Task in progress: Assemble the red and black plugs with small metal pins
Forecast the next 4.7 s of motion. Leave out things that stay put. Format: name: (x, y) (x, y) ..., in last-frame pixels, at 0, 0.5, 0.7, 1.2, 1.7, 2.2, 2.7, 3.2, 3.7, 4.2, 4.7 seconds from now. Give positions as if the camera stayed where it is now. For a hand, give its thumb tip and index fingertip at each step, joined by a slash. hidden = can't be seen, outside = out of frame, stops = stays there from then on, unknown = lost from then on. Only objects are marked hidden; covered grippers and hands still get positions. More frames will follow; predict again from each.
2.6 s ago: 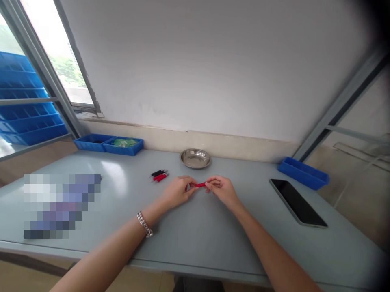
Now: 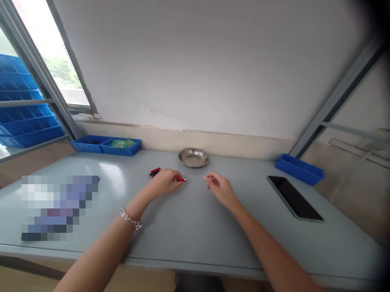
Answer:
red plug with clear barrel: (180, 179) (197, 185) (199, 183) (198, 183) (199, 185) (192, 189) (167, 159) (151, 164) (154, 169) stops
small metal pin: (186, 179) hidden hidden hidden hidden (202, 185) (213, 175) (213, 176) (216, 180) hidden hidden
left hand: (182, 183)/(181, 183) (199, 189)/(197, 186) (198, 185)/(196, 190) (197, 184)/(197, 189) (198, 184)/(191, 195) (192, 186)/(192, 197) (167, 160)/(166, 161) (149, 163)/(151, 164) (152, 167)/(154, 168) stops
right hand: (206, 179)/(205, 181) (203, 180)/(204, 190) (205, 179)/(208, 190) (204, 179)/(205, 184) (204, 182)/(207, 184) (202, 187)/(201, 187) (213, 177)/(212, 177) (214, 178)/(210, 178) (215, 181)/(214, 181) (217, 181)/(216, 181) (220, 181)/(217, 181)

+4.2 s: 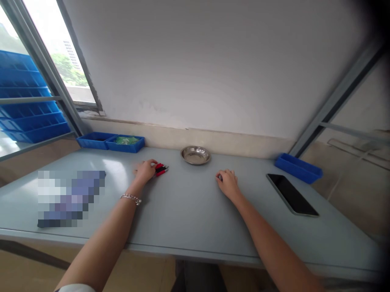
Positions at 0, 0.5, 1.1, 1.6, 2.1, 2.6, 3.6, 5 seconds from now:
red plug with clear barrel: (160, 173) (160, 173) (160, 173) (160, 173) (165, 171) (170, 170) (193, 173) (196, 176)
left hand: (156, 163)/(157, 164) (155, 164)/(155, 165) (156, 164)/(156, 165) (169, 172)/(168, 171) (166, 172)/(165, 173) (172, 172)/(171, 173) (194, 179)/(193, 177) (194, 175)/(187, 186)
right hand: (218, 178)/(216, 178) (220, 178)/(217, 178) (221, 179)/(218, 179) (221, 179)/(218, 179) (220, 180)/(217, 179) (220, 177)/(218, 171) (199, 172)/(201, 178) (199, 172)/(201, 174)

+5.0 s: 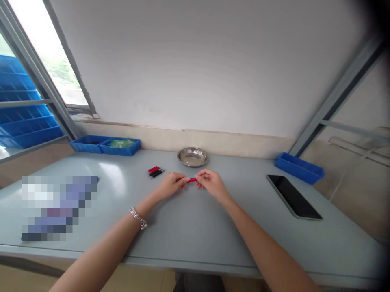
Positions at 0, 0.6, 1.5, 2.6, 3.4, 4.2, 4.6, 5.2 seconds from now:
red plug with clear barrel: (192, 180) (184, 183) (153, 167) stops
small metal pin: hidden (194, 180) (207, 174) (209, 177) hidden hidden hidden hidden
left hand: (190, 179)/(184, 190) (185, 176)/(177, 189) (152, 165)/(151, 167) (150, 167)/(152, 167) (150, 167)/(152, 167) (169, 175)/(167, 173) (162, 174)/(162, 172) (160, 177)/(158, 178)
right hand: (195, 176)/(198, 178) (196, 180)/(196, 180) (208, 177)/(204, 175) (209, 178)/(207, 179) (211, 179)/(210, 179) stops

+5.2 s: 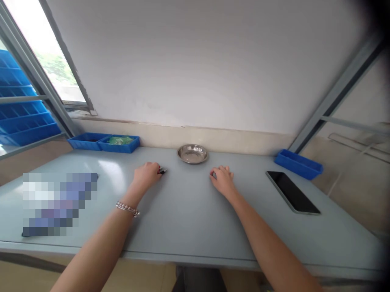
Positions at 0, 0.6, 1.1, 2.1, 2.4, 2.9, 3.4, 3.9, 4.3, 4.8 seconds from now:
black plug with clear barrel: (161, 171) (177, 170) (190, 178) (191, 176) (190, 174) (191, 177) (173, 156) (144, 157) (148, 163) (149, 164)
small metal pin: hidden (183, 168) hidden hidden (199, 173) (199, 176) (205, 170) stops
left hand: (160, 174)/(157, 175) (176, 175)/(174, 175) (188, 184)/(188, 183) (188, 179)/(187, 185) (188, 177)/(189, 181) (189, 178)/(188, 184) (171, 161)/(173, 157) (142, 159)/(144, 158) (144, 164)/(146, 164) (146, 164)/(149, 164)
right hand: (211, 175)/(211, 176) (198, 174)/(198, 173) (194, 175)/(199, 185) (199, 175)/(201, 181) (198, 175)/(198, 174) (199, 175)/(201, 177) (205, 174)/(203, 172) stops

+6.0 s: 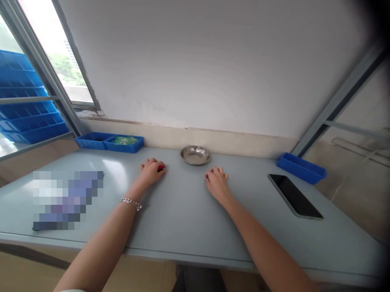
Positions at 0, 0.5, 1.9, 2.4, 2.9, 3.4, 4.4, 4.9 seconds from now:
left hand: (166, 170)/(164, 169) (164, 171)/(164, 171) (195, 181)/(195, 177) (193, 178)/(193, 178) (194, 179)/(195, 180) (193, 178)/(193, 189) stops
right hand: (208, 179)/(206, 178) (208, 179)/(207, 177) (198, 176)/(201, 186) (200, 176)/(200, 177) (199, 176)/(201, 179) (198, 180)/(200, 179) (197, 182)/(200, 181) (198, 182)/(199, 177)

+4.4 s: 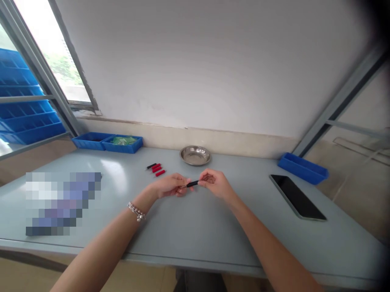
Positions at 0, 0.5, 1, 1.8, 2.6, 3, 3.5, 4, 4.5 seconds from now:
black plug with clear barrel: (192, 184) (192, 184) (193, 185) (173, 156) (151, 164) (153, 165) (154, 166) stops
small metal pin: (200, 182) (200, 181) (201, 183) (216, 169) hidden hidden hidden (206, 178) (206, 178)
left hand: (193, 181)/(194, 192) (192, 180)/(194, 191) (193, 182)/(194, 192) (172, 158)/(171, 162) (148, 164)/(151, 163) (150, 165)/(152, 165) (152, 166)/(154, 165) (154, 167)/(154, 166) (156, 169)/(155, 169)
right hand: (198, 183)/(201, 181) (199, 183)/(200, 178) (198, 183)/(201, 184) (215, 170)/(215, 169) (206, 177)/(205, 177) (206, 178)/(205, 178) (206, 178)/(204, 174) (221, 183)/(224, 174) (224, 183)/(224, 180)

